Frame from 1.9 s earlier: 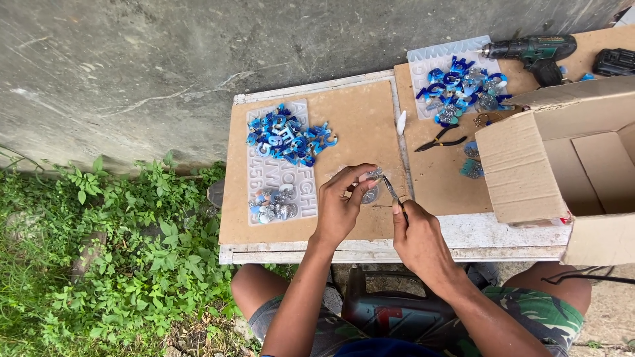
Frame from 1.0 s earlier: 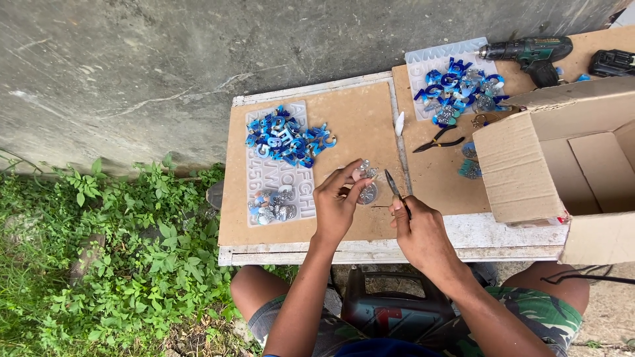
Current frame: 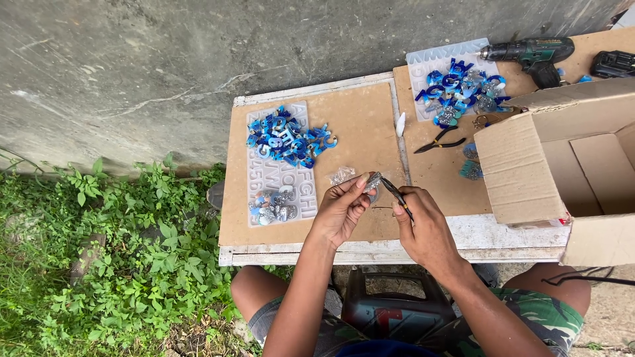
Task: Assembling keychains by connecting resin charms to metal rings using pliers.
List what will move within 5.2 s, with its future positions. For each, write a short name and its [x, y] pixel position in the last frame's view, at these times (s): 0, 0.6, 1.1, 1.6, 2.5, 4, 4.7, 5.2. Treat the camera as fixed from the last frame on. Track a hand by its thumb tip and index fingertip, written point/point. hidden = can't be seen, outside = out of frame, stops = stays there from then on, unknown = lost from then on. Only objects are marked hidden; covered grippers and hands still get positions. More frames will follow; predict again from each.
black pliers with yellow-trimmed handles: [398, 196] [399, 201] [401, 196] [419, 185] [443, 178] stops
silver glitter resin letter charm: [372, 181] [376, 186] [374, 181] [366, 178] [365, 174] [337, 200] [343, 200] [344, 199]
thin wire tool with looped end: [382, 207] [382, 207] [382, 207] [382, 207] [382, 207] [360, 199] [367, 189] [363, 185]
left hand: [363, 182]/[369, 175] [368, 186]/[375, 175] [370, 186]/[371, 171] [372, 183]/[358, 181] [371, 180]/[360, 173] [334, 200]/[337, 201] [338, 201]/[340, 201] [341, 200]/[342, 200]
right hand: [396, 203]/[398, 205] [394, 211]/[409, 217] [399, 206]/[407, 211] [419, 190]/[415, 198] [436, 187]/[452, 190] [382, 214]/[383, 210] [395, 197]/[391, 196] [391, 192]/[388, 193]

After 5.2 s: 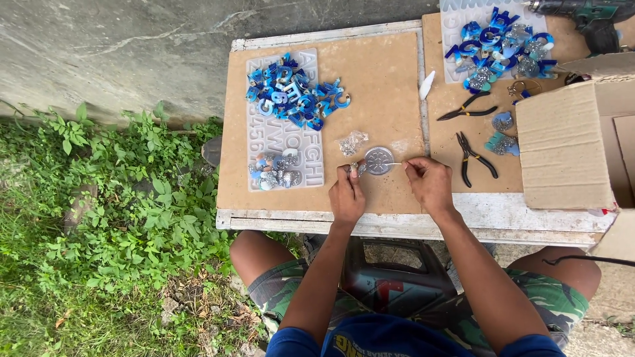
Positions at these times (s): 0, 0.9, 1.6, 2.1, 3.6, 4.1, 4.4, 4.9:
silver glitter resin letter charm: [355, 169] [361, 165] [384, 169] [385, 169] [369, 170] [381, 174] [388, 176] [390, 172]
thin wire tool with looped end: [398, 164] [404, 174] [428, 195] [427, 193] [396, 168] [435, 182] [427, 184] [423, 181]
left hand: [352, 171]/[352, 170] [354, 163]/[369, 170] [377, 167]/[401, 173] [379, 167]/[402, 174] [362, 178]/[365, 162] [383, 186]/[381, 159] [392, 188]/[386, 160] [393, 188]/[384, 161]
right hand: [408, 165]/[404, 165] [419, 163]/[412, 166] [436, 172]/[433, 174] [436, 172]/[431, 174] [405, 172]/[405, 170] [441, 170]/[436, 168] [436, 174]/[433, 174] [434, 178]/[432, 179]

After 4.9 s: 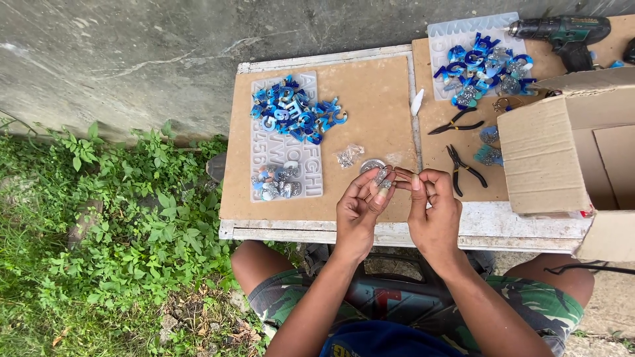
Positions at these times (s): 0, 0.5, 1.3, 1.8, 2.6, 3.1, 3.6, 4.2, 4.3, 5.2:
silver glitter resin letter charm: [382, 178] [381, 178] [379, 178] [366, 175] [357, 178] [362, 176] [363, 176] [353, 178] [351, 178] [363, 180]
thin wire tool with looped end: [405, 178] [404, 178] [404, 178] [412, 173] [399, 175] [393, 171] [394, 171] [399, 166] [395, 175] [412, 173]
left hand: [385, 193]/[377, 168] [384, 192]/[377, 169] [378, 191]/[377, 169] [362, 182]/[369, 164] [350, 184]/[365, 184] [357, 184]/[373, 177] [360, 184]/[375, 179] [343, 181]/[369, 181] [341, 182]/[367, 182] [354, 184]/[375, 186]
right hand: [422, 182]/[420, 184] [421, 182]/[419, 183] [419, 183]/[417, 184] [425, 171]/[420, 171] [407, 172]/[404, 172] [409, 177]/[409, 176] [409, 179]/[408, 178] [409, 170]/[405, 170] [405, 178]/[403, 177] [420, 167]/[415, 167]

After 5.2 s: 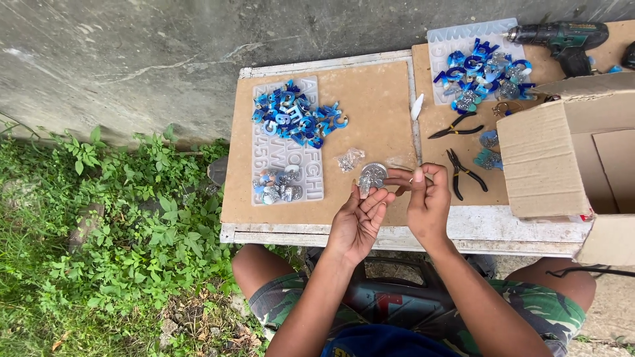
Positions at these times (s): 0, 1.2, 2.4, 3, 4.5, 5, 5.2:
silver glitter resin letter charm: [364, 184] [367, 183] [364, 182] [363, 186] [473, 85] [476, 75] hidden
thin wire tool with looped end: [413, 178] [394, 182] [403, 187] [392, 195] [399, 198] stops
left hand: [355, 188]/[376, 190] [358, 189]/[377, 193] [354, 186]/[377, 189] [355, 190]/[378, 189] [373, 207]/[356, 182] [373, 207]/[357, 183] [377, 204]/[362, 181]
right hand: [420, 172]/[416, 171] [403, 184]/[401, 187] [410, 175]/[404, 174] [398, 195]/[400, 193] [488, 83]/[485, 82] [498, 75]/[496, 76] [460, 91]/[472, 91]

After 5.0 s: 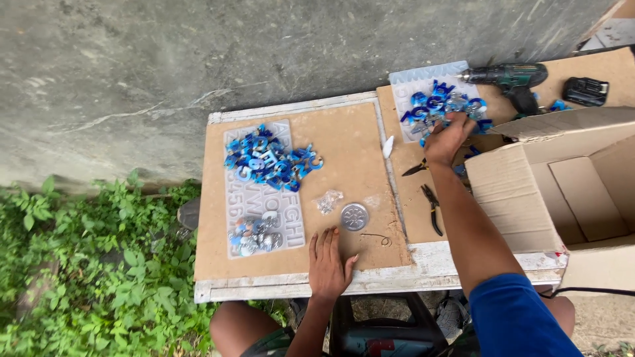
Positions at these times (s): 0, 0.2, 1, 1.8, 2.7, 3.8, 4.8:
glittery silver and white resin charm: hidden hidden hidden [374, 235] [375, 249] hidden hidden
left hand: [355, 255]/[337, 230] [359, 253]/[341, 229] [272, 225]/[262, 210] [375, 238]/[370, 224] [383, 245]/[383, 247] [342, 239]/[312, 215] [348, 238]/[321, 214]
right hand: [457, 118]/[455, 119] [427, 140]/[437, 140] [390, 252]/[398, 241] [391, 252]/[401, 241] [390, 252]/[401, 242] [393, 250]/[402, 242] [334, 205]/[331, 209]

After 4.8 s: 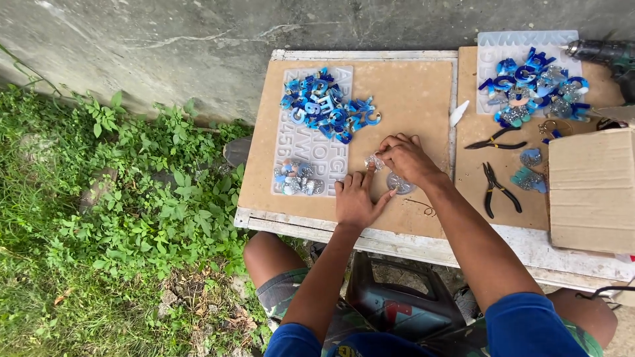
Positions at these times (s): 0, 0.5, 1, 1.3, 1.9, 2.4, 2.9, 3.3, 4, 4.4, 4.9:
glittery silver and white resin charm: hidden hidden hidden hidden hidden hidden hidden hidden [354, 187] [378, 181] [387, 179]
left hand: [394, 194]/[372, 165] [393, 192]/[367, 164] [393, 192]/[370, 168] [392, 192]/[370, 168] [390, 190]/[367, 164] [390, 190]/[367, 165] [389, 190]/[368, 167] [388, 188]/[367, 166] [364, 183]/[357, 174] [385, 169]/[391, 169] [396, 163]/[398, 171]
right hand: [384, 162]/[380, 165] [384, 158]/[374, 159] [380, 162]/[375, 161] [377, 163]/[375, 162] [382, 161]/[378, 160] [380, 161]/[377, 159] [378, 164]/[376, 162] [383, 156]/[382, 154] [392, 159]/[392, 157] [396, 174]/[395, 173] [407, 168]/[399, 168]

